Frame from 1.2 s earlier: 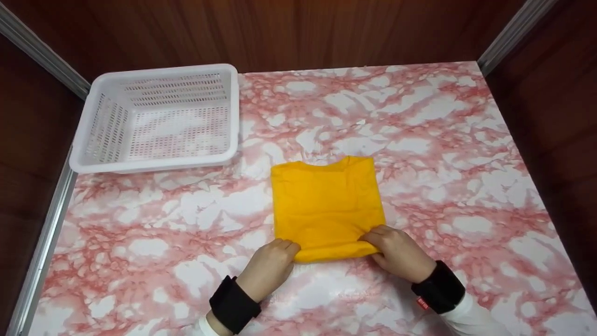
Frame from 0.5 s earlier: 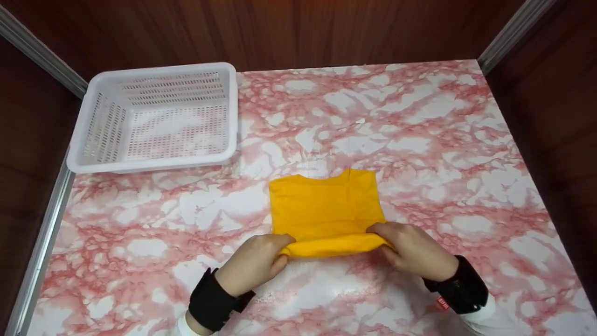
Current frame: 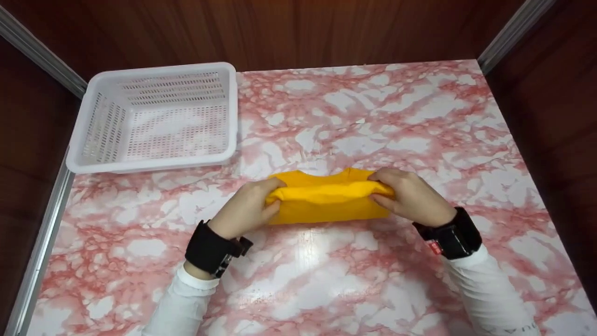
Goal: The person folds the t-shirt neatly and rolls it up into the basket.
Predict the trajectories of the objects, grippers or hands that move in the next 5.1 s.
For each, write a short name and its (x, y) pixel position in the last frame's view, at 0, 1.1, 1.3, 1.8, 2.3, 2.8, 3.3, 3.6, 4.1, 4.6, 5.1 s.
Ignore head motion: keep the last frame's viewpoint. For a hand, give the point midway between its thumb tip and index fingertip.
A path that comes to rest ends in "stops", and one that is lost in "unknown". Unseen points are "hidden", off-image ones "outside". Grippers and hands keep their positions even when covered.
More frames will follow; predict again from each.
yellow t-shirt: (327, 197) (323, 183) (323, 183) (323, 182) (323, 184) (321, 189) (312, 192) (287, 178) (214, 131) (177, 112) (182, 124)
left hand: (288, 192) (284, 155) (280, 157) (269, 165) (280, 177) (281, 180) (269, 181) (243, 170) (179, 129) (150, 101) (159, 109)
right hand: (372, 189) (359, 154) (361, 152) (378, 163) (374, 174) (368, 177) (356, 178) (337, 160) (262, 112) (215, 95) (209, 113)

